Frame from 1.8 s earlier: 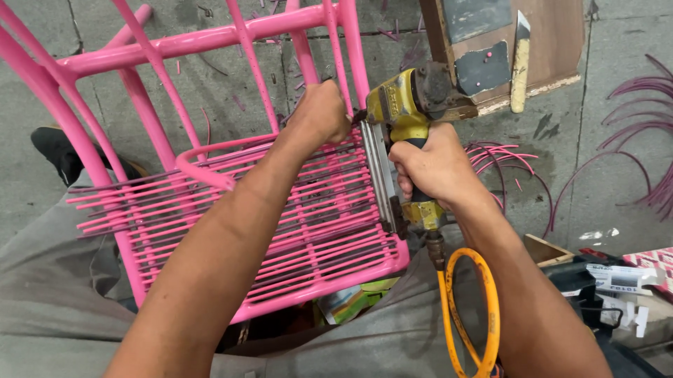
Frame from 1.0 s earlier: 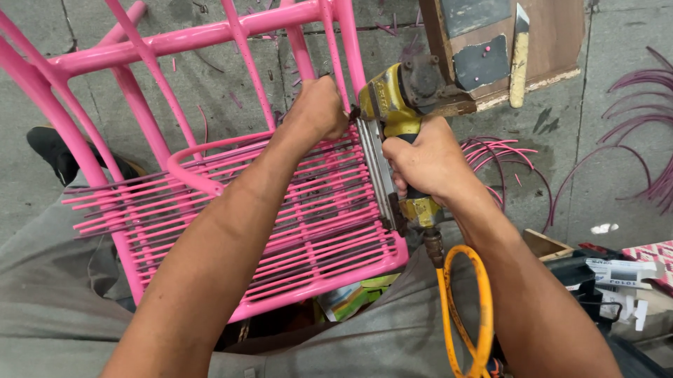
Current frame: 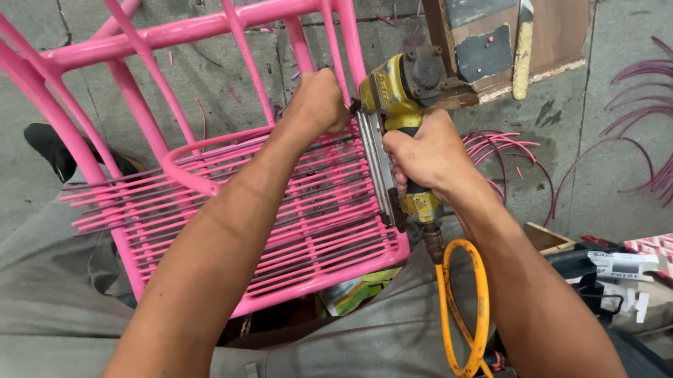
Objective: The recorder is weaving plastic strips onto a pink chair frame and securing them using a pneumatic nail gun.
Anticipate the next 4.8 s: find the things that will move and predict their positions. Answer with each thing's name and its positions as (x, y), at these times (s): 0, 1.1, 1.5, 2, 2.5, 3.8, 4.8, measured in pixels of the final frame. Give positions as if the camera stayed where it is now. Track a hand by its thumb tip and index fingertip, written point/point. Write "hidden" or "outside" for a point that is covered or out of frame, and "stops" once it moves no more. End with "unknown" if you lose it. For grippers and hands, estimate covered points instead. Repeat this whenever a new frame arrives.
yellow pneumatic nail gun with orange hose: (405, 119) (510, 107) (499, 99) (492, 93) (502, 90) (368, 156) (295, 154)
pink chair frame: (230, 154) (230, 154) (230, 154) (230, 154) (230, 154) (234, 168) (207, 171)
pink plastic strip: (233, 136) (194, 141) (189, 150) (204, 149) (195, 152) (241, 145) (248, 144)
left hand: (335, 114)/(328, 102) (295, 120)/(290, 116) (276, 132)/(260, 129) (275, 131)/(271, 126) (266, 133)/(263, 128) (270, 136)/(271, 132) (267, 141)/(268, 128)
right hand: (385, 140)/(394, 158) (498, 113)/(494, 114) (484, 106)/(485, 111) (479, 98)/(481, 104) (488, 95)/(487, 101) (352, 173)/(358, 180) (287, 172)/(291, 185)

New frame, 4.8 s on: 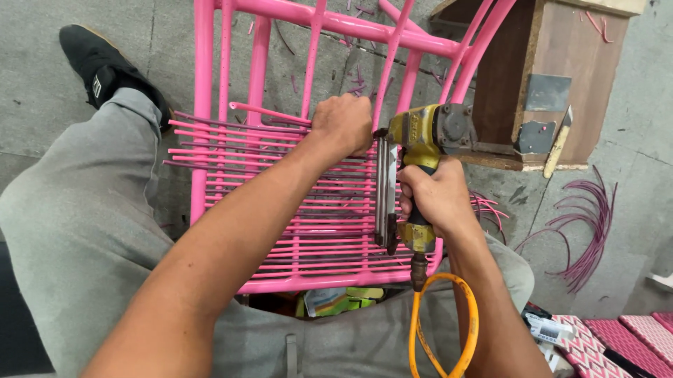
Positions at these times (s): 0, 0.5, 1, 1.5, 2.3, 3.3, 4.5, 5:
yellow pneumatic nail gun with orange hose: (420, 160) (418, 158) (425, 156) (458, 190) (469, 200) (435, 163) (431, 164) (428, 163)
pink chair frame: (328, 145) (328, 145) (328, 145) (344, 146) (350, 145) (339, 144) stops
pink plastic strip: (331, 128) (333, 129) (331, 118) (337, 129) (351, 128) (346, 128) stops
left hand: (355, 133)/(356, 122) (359, 132)/(358, 121) (354, 122)/(354, 114) (325, 126)/(323, 124) (378, 132)/(375, 126) (369, 134)/(369, 123) stops
right hand: (401, 171)/(403, 184) (395, 165)/(396, 178) (404, 165)/(408, 177) (438, 193)/(441, 202) (448, 202)/(450, 212) (416, 174)/(420, 188) (415, 172)/(415, 187) (411, 174)/(413, 194)

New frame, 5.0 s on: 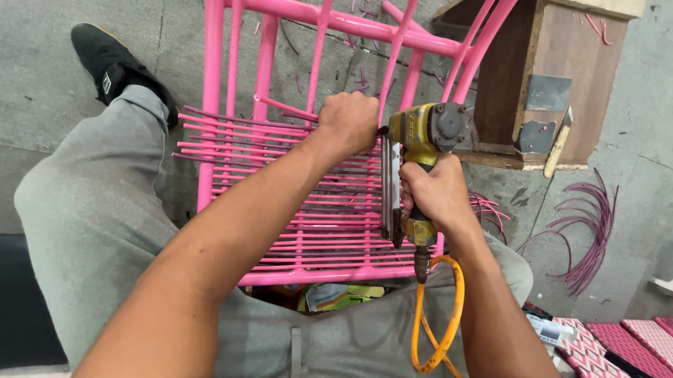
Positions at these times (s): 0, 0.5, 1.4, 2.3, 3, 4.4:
yellow pneumatic nail gun with orange hose: (420, 158) (418, 158) (441, 182) (434, 181) (377, 168) (461, 221)
pink chair frame: (331, 142) (331, 142) (331, 142) (340, 141) (330, 139) (348, 144)
pink plastic strip: (341, 125) (341, 125) (343, 121) (325, 125) (317, 123) (329, 135)
left hand: (361, 129)/(364, 120) (362, 129)/(364, 121) (364, 119)/(361, 115) (288, 119)/(302, 117) (291, 123)/(293, 119) (308, 137)/(303, 135)
right hand: (403, 169)/(405, 188) (403, 166)/(404, 184) (428, 184)/(460, 163) (422, 179)/(464, 148) (357, 165)/(379, 141) (448, 214)/(460, 198)

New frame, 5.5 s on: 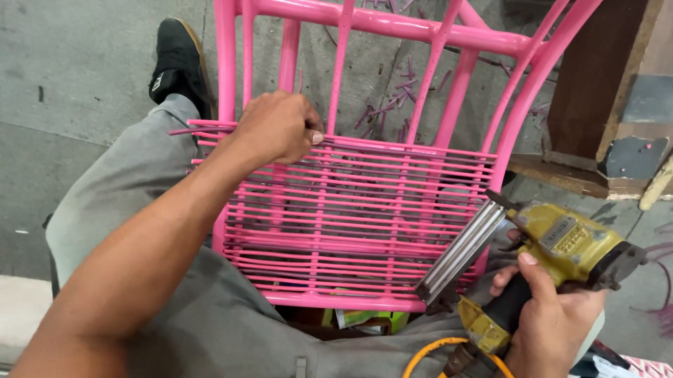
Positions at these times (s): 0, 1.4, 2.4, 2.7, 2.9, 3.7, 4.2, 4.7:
yellow pneumatic nail gun with orange hose: (534, 269) (455, 240) (340, 178) (339, 176) (337, 175) (335, 173) (333, 170) (399, 232)
pink chair frame: (364, 155) (332, 145) (279, 147) (277, 146) (277, 146) (277, 146) (277, 146) (319, 148)
pink plastic strip: (345, 141) (349, 136) (341, 132) (354, 128) stops
purple plastic strip: (328, 145) (327, 141) (305, 136) (306, 136) (306, 135) (304, 135) (304, 132) (314, 124)
left hand: (318, 137)/(320, 132) (314, 137)/(313, 132) (306, 131)/(311, 122) (307, 134)/(312, 122) (306, 134)/(311, 123) (307, 132)/(311, 120) (304, 125)/(307, 119) (297, 113)/(298, 105)
right hand: (524, 254)/(561, 234) (436, 228)/(459, 210) (321, 170)/(337, 155) (320, 170)/(341, 149) (319, 171)/(338, 148) (316, 168)/(339, 146) (313, 168)/(345, 135) (378, 220)/(399, 207)

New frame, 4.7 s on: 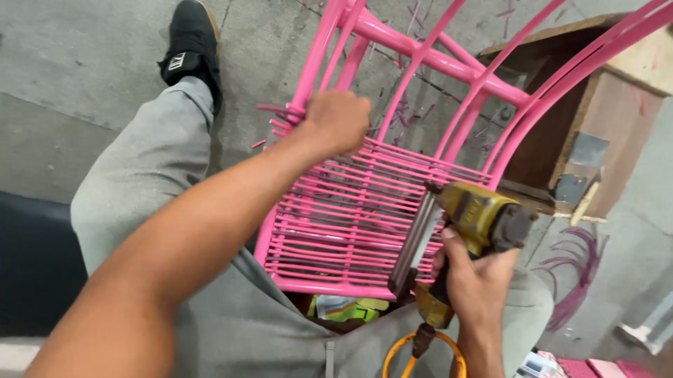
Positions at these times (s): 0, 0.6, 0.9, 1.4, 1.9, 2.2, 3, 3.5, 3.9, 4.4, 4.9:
yellow pneumatic nail gun with orange hose: (465, 239) (459, 247) (454, 255) (469, 264) (473, 269) (465, 266) (389, 185) (390, 196) (381, 193) (377, 191) (356, 158)
pink chair frame: (397, 163) (408, 169) (409, 171) (409, 171) (409, 171) (409, 171) (399, 153) (389, 147) (386, 146) (386, 146) (369, 143)
purple plastic strip: (366, 140) (343, 132) (344, 130) (347, 130) (346, 129) (341, 128) (331, 123) (325, 120) stops
left hand: (354, 127)/(353, 121) (298, 117)/(304, 111) (312, 113)/(314, 109) (312, 113)/(300, 105) (308, 115)/(295, 100) (304, 116)/(292, 104) (301, 111)/(301, 107) (283, 114)/(290, 96) (289, 111)/(296, 88) (296, 105)/(301, 86) (304, 114)/(309, 91)
right hand: (447, 229)/(465, 219) (441, 238)/(459, 229) (435, 247)/(451, 236) (447, 253)/(461, 245) (452, 259)/(482, 245) (442, 256)/(467, 238) (367, 179)/(394, 158) (367, 191)/(390, 169) (359, 190)/(383, 167) (356, 187)/(381, 160) (339, 153)/(357, 131)

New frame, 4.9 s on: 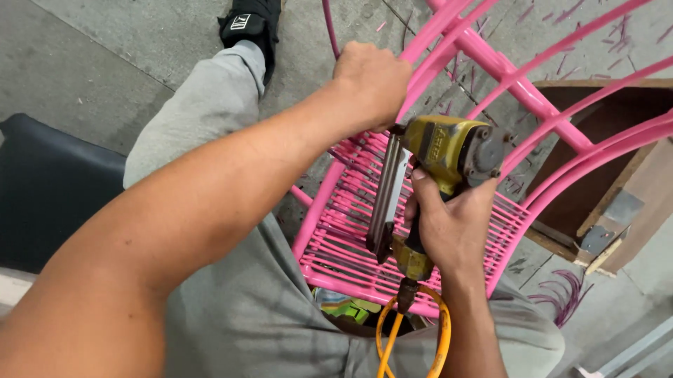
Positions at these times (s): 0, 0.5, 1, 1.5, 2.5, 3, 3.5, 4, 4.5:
yellow pneumatic nail gun with orange hose: (434, 181) (426, 172) (425, 168) (425, 168) (427, 168) (418, 167) (415, 165) (417, 159) (465, 204)
pink chair frame: (447, 168) (430, 163) (427, 157) (427, 157) (427, 157) (427, 157) (427, 157) (427, 157) (446, 171)
right hand: (418, 170)/(443, 154) (412, 162)/(440, 143) (408, 159)/(429, 142) (404, 159)/(441, 144) (407, 162)/(437, 145) (400, 160)/(426, 143) (393, 156)/(412, 144) (396, 152)/(427, 134) (448, 192)/(477, 182)

